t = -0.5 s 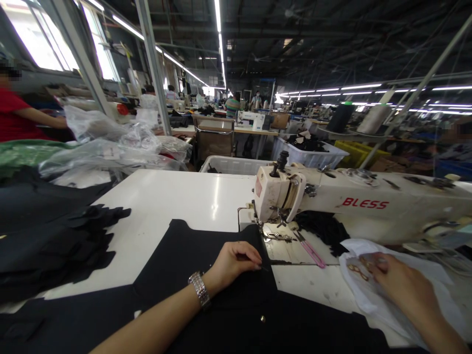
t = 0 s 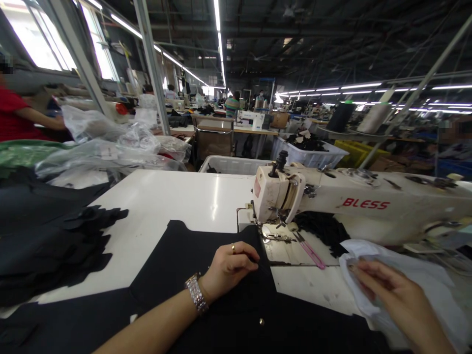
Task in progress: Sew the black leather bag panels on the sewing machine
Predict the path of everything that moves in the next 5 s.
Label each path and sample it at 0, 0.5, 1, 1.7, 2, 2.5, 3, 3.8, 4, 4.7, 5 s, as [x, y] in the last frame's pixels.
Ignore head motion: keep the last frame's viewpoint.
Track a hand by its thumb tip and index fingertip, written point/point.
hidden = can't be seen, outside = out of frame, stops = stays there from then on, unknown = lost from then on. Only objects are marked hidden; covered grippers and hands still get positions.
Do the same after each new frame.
black leather bag panel: [209, 302] [209, 302] [209, 302] [209, 302] [209, 302] [209, 302] [209, 302] [209, 302] [209, 302] [209, 302] [215, 287]
small gold metal ring: hidden [267, 262] [265, 266] [260, 262] [265, 262] [258, 268] [258, 263] [255, 261] [255, 260] [257, 260] hidden
left hand: [256, 265]/[254, 277] [253, 257]/[252, 267] [253, 262]/[254, 271] [255, 262]/[259, 269] [258, 258]/[263, 254] [263, 276]/[256, 270] [261, 269]/[252, 266] [260, 265]/[248, 264] [260, 265]/[248, 261] [258, 270]/[263, 269] [257, 261]/[259, 265]

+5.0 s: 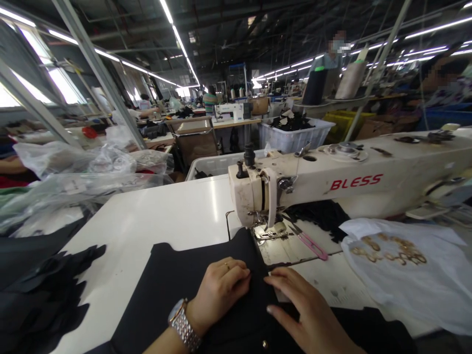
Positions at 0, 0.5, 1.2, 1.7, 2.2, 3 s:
black leather bag panel: [205, 319] [212, 293] [213, 299] stops
left hand: [249, 275]/[251, 279] [249, 250]/[251, 252] [246, 252]/[250, 252] [245, 252]/[250, 250] [246, 244]/[252, 242] [247, 236]/[251, 237]
right hand: [273, 302]/[262, 282] [271, 319]/[263, 291] [273, 321]/[264, 294] [274, 320]/[265, 294] [268, 310]/[265, 288] unknown

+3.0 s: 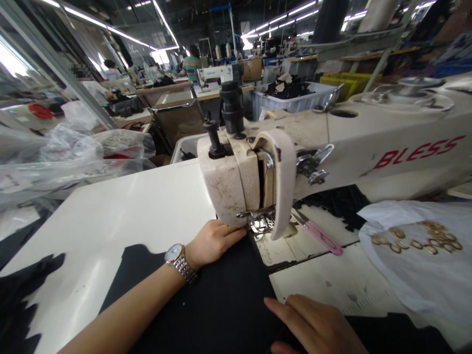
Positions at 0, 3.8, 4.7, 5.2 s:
black leather bag panel: [203, 315] [184, 308] [168, 329] [168, 330]
pink thread snips: [319, 234] [319, 234] [243, 249] [241, 248]
left hand: [241, 236]/[246, 234] [222, 242]/[230, 242] [208, 253]/[216, 251] [208, 252]/[215, 251]

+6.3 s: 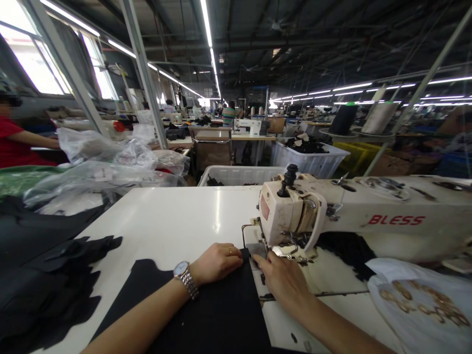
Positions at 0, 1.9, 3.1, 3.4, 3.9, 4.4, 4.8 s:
black leather bag panel: [195, 321] hidden outside stops
black leather bag panel: hidden hidden [198, 346] [215, 341] [223, 345] outside outside
pink thread snips: [267, 267] hidden [358, 295] stops
short black leather strap: hidden hidden hidden hidden hidden [299, 281] [295, 296]
left hand: [243, 264]/[243, 268] outside unknown
right hand: [269, 264]/[255, 257] [162, 181]/[174, 167] [276, 321]/[265, 298] [285, 322]/[277, 295] [298, 249]/[295, 248] [296, 279]/[298, 284] [374, 282]/[377, 288]

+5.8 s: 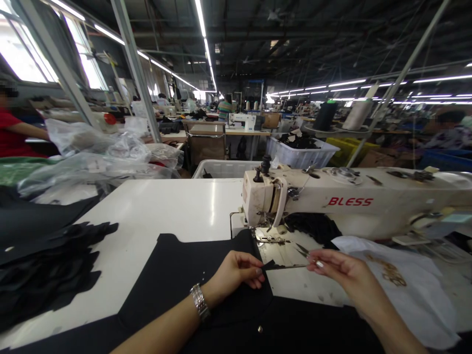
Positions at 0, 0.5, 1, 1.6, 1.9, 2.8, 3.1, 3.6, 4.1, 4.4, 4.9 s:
short black leather strap: [268, 265] [262, 258] stops
small gold metal ring: [310, 260] [269, 249] [263, 256] [264, 258] [263, 260] [264, 260] [264, 260] [263, 259] [256, 261] stops
left hand: [266, 272]/[264, 269] [261, 263]/[259, 262] [259, 259]/[258, 266] [259, 262]/[258, 265] [259, 262]/[258, 265] [251, 256]/[255, 256] [249, 255]/[253, 252] [260, 263]/[260, 260] [260, 261]/[253, 257] [258, 261]/[254, 255] [255, 257]/[253, 256]
right hand: [316, 261]/[311, 255] [272, 250]/[271, 248] [268, 256]/[268, 256] [266, 260]/[268, 254] [265, 262]/[263, 252] [263, 266]/[260, 254] [261, 267]/[260, 255] [263, 264]/[260, 253] [257, 266]/[255, 254] [262, 258]/[256, 252] [262, 258]/[257, 259]

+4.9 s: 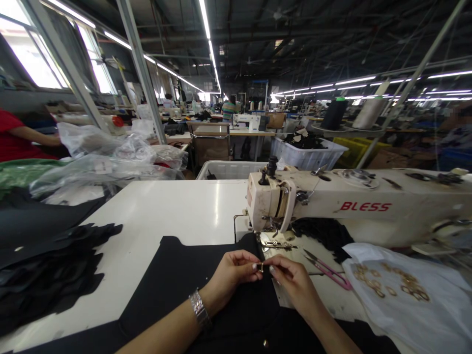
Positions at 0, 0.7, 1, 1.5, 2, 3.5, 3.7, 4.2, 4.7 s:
left hand: [260, 265]/[258, 263] [265, 270]/[262, 267] [265, 270]/[265, 266] [267, 272]/[263, 269] [265, 270]/[263, 263] [266, 274]/[258, 273] [266, 273]/[257, 272] [266, 277]/[261, 268] [264, 272]/[255, 267]
right hand: [268, 266]/[262, 266] [266, 268]/[267, 272] [266, 267]/[267, 272] [261, 277]/[262, 268] [264, 270]/[263, 270] [268, 269]/[270, 274] [268, 270]/[270, 276] [268, 270]/[269, 274] [265, 270]/[263, 268]

